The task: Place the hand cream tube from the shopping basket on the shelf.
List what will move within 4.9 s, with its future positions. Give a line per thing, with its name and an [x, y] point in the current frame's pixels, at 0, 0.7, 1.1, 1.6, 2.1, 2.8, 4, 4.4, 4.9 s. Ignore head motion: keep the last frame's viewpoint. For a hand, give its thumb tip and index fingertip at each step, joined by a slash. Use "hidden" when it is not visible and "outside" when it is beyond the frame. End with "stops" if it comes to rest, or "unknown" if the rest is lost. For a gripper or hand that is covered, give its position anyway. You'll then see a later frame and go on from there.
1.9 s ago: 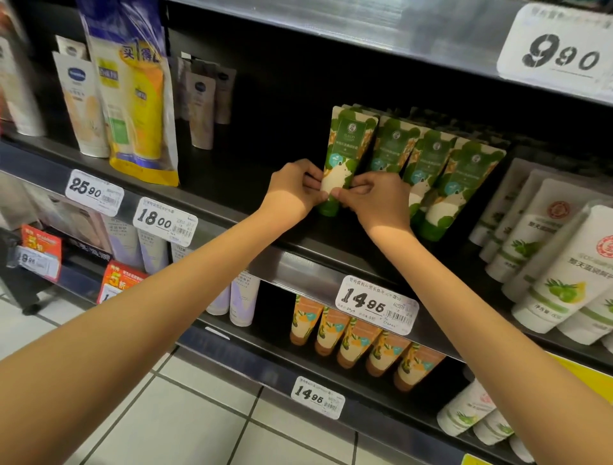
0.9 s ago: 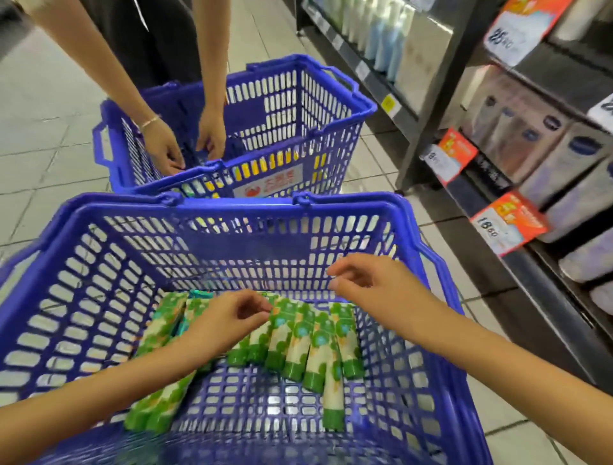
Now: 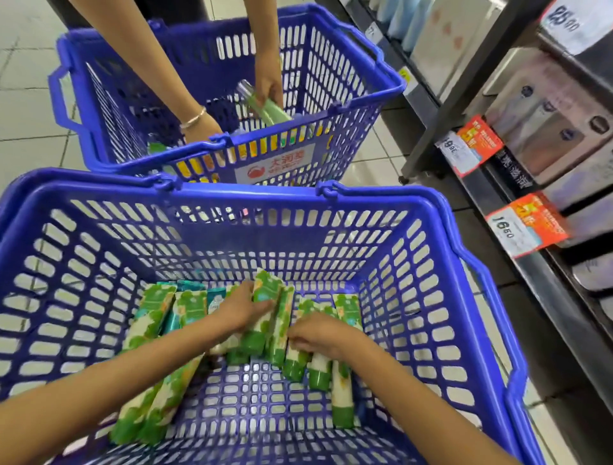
green hand cream tube: [261, 313] [337, 262] outside hidden hidden outside hidden hidden hidden
green hand cream tube: [282, 326] [395, 283] hidden hidden hidden outside outside stops
left hand: [273, 299]/[262, 289] [345, 255]/[355, 231] outside unknown
right hand: [285, 335]/[287, 336] [356, 297]/[357, 277] outside unknown

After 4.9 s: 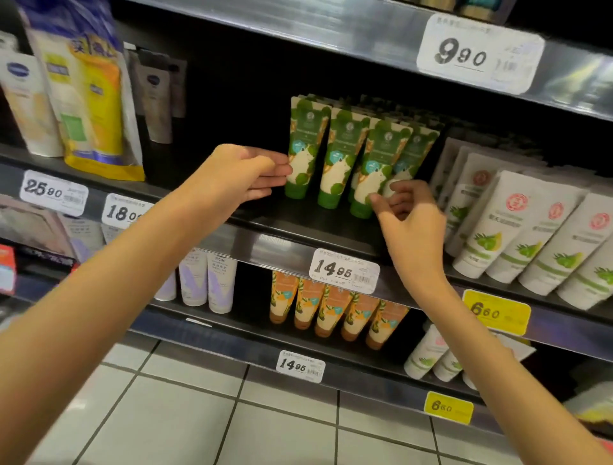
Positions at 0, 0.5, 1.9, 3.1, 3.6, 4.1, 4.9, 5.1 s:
green hand cream tube: hidden outside outside outside outside [336, 86] [273, 163] [268, 164]
green hand cream tube: hidden outside outside outside outside [426, 189] [416, 180] [414, 178]
left hand: [275, 160]/[292, 157] outside outside outside unknown
right hand: [371, 192]/[384, 187] outside outside outside outside [406, 211]/[407, 185] [389, 201]/[410, 195] [389, 199]/[405, 193]

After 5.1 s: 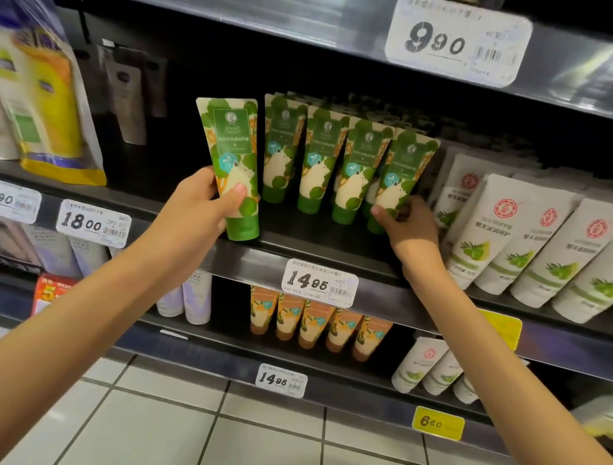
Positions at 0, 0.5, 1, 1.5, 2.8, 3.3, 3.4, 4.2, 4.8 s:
green hand cream tube: [234, 168] [279, 157] [275, 155] [274, 153] hidden hidden hidden [267, 155] [267, 155]
green hand cream tube: hidden hidden hidden hidden outside hidden hidden [212, 180] [179, 221]
green hand cream tube: outside outside outside outside outside outside outside [376, 174] [322, 171]
left hand: [244, 182]/[252, 169] [276, 181]/[278, 162] [257, 186]/[256, 161] [254, 182]/[250, 161] outside outside outside [222, 207]/[238, 188] [191, 242]/[211, 226]
right hand: [373, 203]/[391, 197] [262, 196]/[275, 182] [269, 193]/[276, 190] [282, 188]/[276, 188] outside outside outside [353, 194]/[351, 175] [298, 209]/[320, 202]

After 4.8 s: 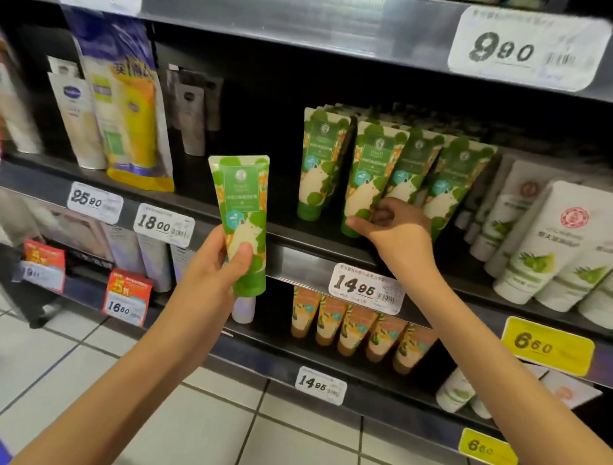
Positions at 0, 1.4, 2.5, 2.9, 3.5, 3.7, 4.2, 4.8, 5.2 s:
green hand cream tube: [243, 223] [409, 187] hidden hidden hidden hidden hidden [408, 185] [408, 185]
green hand cream tube: outside outside outside outside outside outside outside [326, 266] [485, 192]
green hand cream tube: hidden hidden hidden hidden hidden hidden outside [248, 218] [316, 151]
left hand: [252, 243]/[267, 229] [297, 284]/[310, 270] outside outside outside unknown
right hand: [344, 215]/[367, 209] [385, 223]/[403, 211] outside outside outside outside outside [300, 302]/[304, 270] [441, 217]/[458, 198]

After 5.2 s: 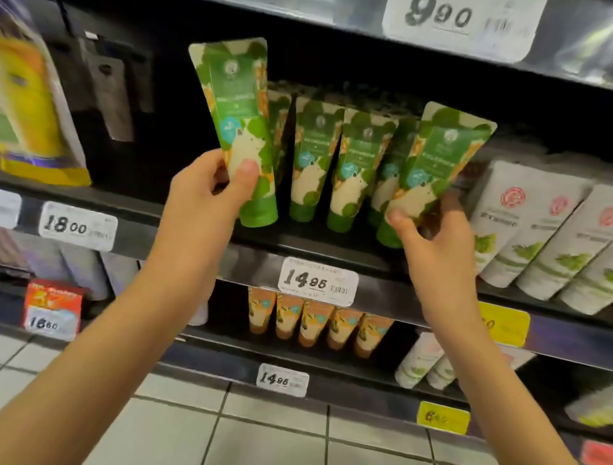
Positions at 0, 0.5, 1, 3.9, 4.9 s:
green hand cream tube: [431, 175] [407, 184] [412, 177] stops
green hand cream tube: [241, 132] [218, 143] [211, 130] hidden hidden
left hand: [251, 153]/[269, 154] [234, 171]/[241, 165] [228, 160]/[233, 143] unknown
right hand: [389, 202]/[405, 182] [372, 220]/[397, 205] [308, 219]/[324, 185] outside unknown

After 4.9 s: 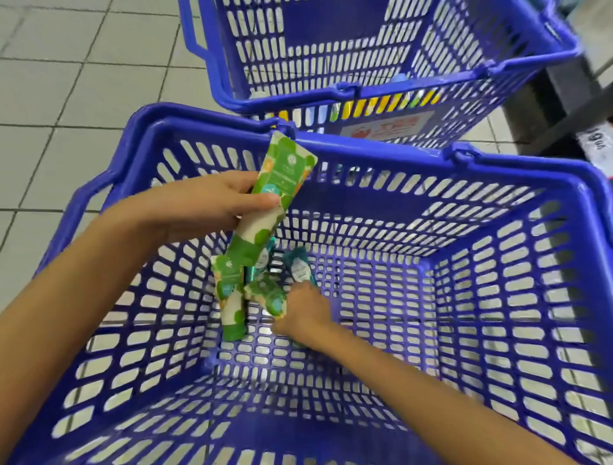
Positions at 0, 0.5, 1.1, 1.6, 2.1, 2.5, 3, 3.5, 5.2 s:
green hand cream tube: [270, 199] [360, 243] hidden hidden hidden hidden hidden hidden hidden
green hand cream tube: [272, 299] [483, 314] hidden hidden hidden hidden hidden hidden hidden
green hand cream tube: [230, 297] [230, 297] hidden hidden hidden hidden hidden hidden [262, 287]
left hand: [281, 200]/[298, 198] [374, 217]/[379, 229] unknown
right hand: [274, 322]/[292, 297] [477, 319]/[446, 312] unknown

